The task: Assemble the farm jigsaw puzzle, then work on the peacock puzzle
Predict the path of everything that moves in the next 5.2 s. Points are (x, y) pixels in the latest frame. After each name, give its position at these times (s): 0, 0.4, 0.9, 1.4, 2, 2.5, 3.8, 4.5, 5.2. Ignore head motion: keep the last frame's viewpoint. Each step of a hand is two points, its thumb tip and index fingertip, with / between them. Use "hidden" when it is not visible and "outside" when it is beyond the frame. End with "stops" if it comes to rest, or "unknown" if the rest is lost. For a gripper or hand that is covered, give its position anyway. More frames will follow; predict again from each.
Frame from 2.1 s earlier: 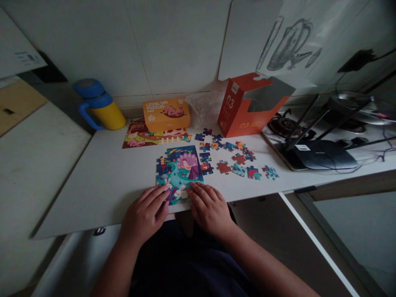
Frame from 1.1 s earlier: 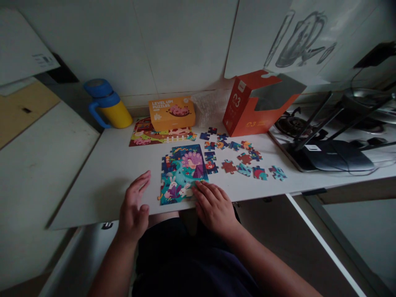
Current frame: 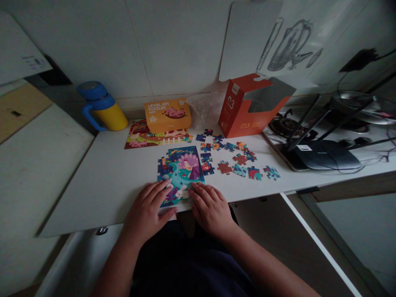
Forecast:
teal puzzle piece with yellow plant: (187, 137) (187, 137) (189, 140) (151, 183) (151, 203) (151, 202) hidden (162, 199) (162, 199)
left hand: (174, 207)/(174, 188) (168, 203)/(169, 193) (147, 197)/(151, 194) (142, 196)/(145, 190) (141, 195)/(145, 192) (143, 196)/(146, 193) (151, 195)/(156, 198) (155, 198)/(160, 200) (153, 197)/(159, 200)
right hand: (193, 206)/(188, 192) (193, 160)/(194, 158) (189, 143)/(190, 139) (163, 186)/(158, 175) (155, 210)/(151, 196) (153, 212)/(152, 201) (157, 208)/(160, 200) (200, 178)/(199, 174) (230, 171)/(235, 168)

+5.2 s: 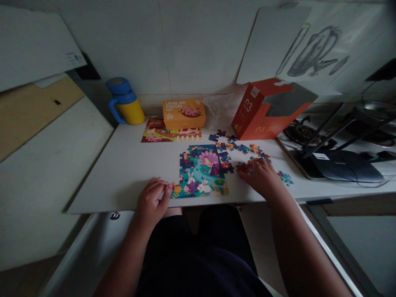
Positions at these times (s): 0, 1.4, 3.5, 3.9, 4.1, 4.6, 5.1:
reddish-brown puzzle piece: (241, 168) (241, 169) (213, 175) stops
puzzle piece with orange animal: (255, 148) (255, 148) (257, 147) (242, 144) (197, 165) (174, 177) (174, 177)
left hand: (169, 188)/(174, 191) (170, 188)/(174, 191) (169, 187)/(173, 191) (173, 197)/(175, 201) (174, 199)/(175, 205) stops
right hand: (241, 171)/(246, 170) (245, 173)/(251, 171) (255, 150)/(260, 150) (239, 148)/(242, 146) (201, 167)/(199, 160) (179, 177)/(173, 170) (175, 180)/(174, 173)

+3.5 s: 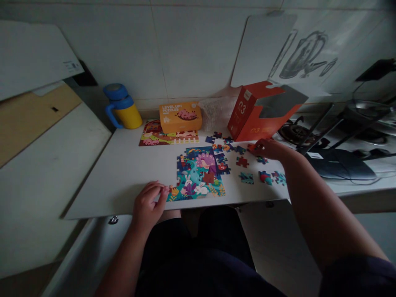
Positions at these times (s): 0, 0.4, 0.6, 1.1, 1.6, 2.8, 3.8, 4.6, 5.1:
puzzle piece with orange animal: (252, 148) (238, 146) (194, 167) (171, 180) stops
reddish-brown puzzle piece with teal tips: (243, 162) (243, 162) (243, 162) (243, 162) (243, 162) (243, 162) (244, 160) (176, 190) (169, 195)
left hand: (166, 190)/(169, 194) (170, 200)/(172, 204) (171, 202)/(172, 208) (171, 201)/(170, 211) (171, 199)/(171, 208) (175, 197)/(181, 191) (175, 197)/(180, 191) (170, 195)/(174, 194) (170, 196)/(172, 195)
right hand: (251, 151)/(256, 151) (235, 150)/(238, 148) (197, 169)/(195, 162) (176, 180)/(171, 173) (172, 183)/(172, 176) (204, 173)/(203, 170) (240, 163)/(245, 160) (180, 194)/(181, 185) (217, 151)/(221, 147)

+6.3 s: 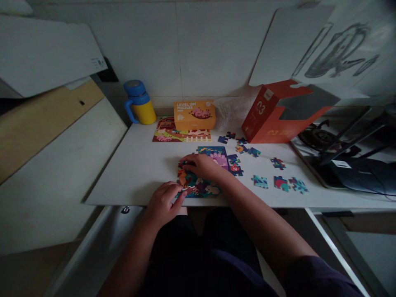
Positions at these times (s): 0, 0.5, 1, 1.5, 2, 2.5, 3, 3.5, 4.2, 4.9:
reddish-brown puzzle piece with teal tips: hidden hidden hidden hidden hidden hidden hidden (182, 185) (171, 173) (172, 167)
blue and orange puzzle piece: (241, 149) (241, 149) (241, 149) (241, 149) (241, 149) (241, 150) (240, 150) (230, 147) (204, 160) (204, 161)
left hand: (183, 193)/(184, 194) (183, 194)/(185, 193) (183, 194)/(185, 193) (183, 193)/(185, 193) (183, 193)/(185, 193) (183, 193)/(185, 192) (183, 193)/(185, 193) (177, 184)/(178, 190) (168, 170)/(168, 171) (170, 163)/(169, 163)
right hand: (185, 167)/(180, 164) (184, 165)/(181, 160) (184, 169)/(183, 161) (186, 164)/(184, 161) (192, 165)/(185, 167) (232, 146)/(236, 143) (238, 149)/(248, 148) (227, 143)/(232, 141) (207, 161)/(208, 159) (207, 162)/(207, 159)

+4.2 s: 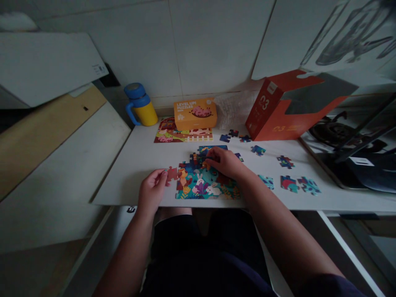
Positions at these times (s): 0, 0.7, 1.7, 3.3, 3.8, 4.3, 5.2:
blue and orange puzzle piece: (204, 160) (204, 161) (204, 160) (199, 157) (199, 158) (199, 160) (182, 139)
left hand: (167, 171)/(168, 172) (170, 164)/(169, 164) (171, 167)/(170, 170) unknown
right hand: (208, 161)/(208, 159) (208, 162)/(208, 159) (207, 162)/(208, 159) (206, 155)/(205, 156) (206, 160)/(204, 156) (202, 163)/(203, 158) (228, 144)/(228, 141)

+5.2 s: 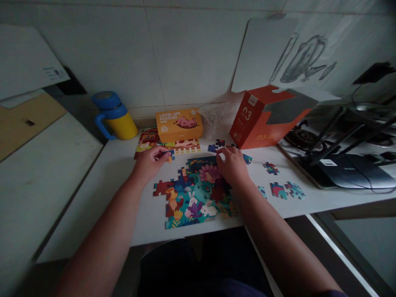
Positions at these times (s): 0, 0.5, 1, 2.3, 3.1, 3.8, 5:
navy puzzle piece: (232, 148) (232, 148) (228, 150) (164, 171) (173, 171) (172, 171) (168, 171)
right hand: (219, 155)/(218, 152) (225, 155)/(229, 152) (226, 154)/(229, 152) (167, 173)/(162, 170) (174, 171)/(169, 167) (174, 173)/(169, 169) (170, 171)/(163, 167)

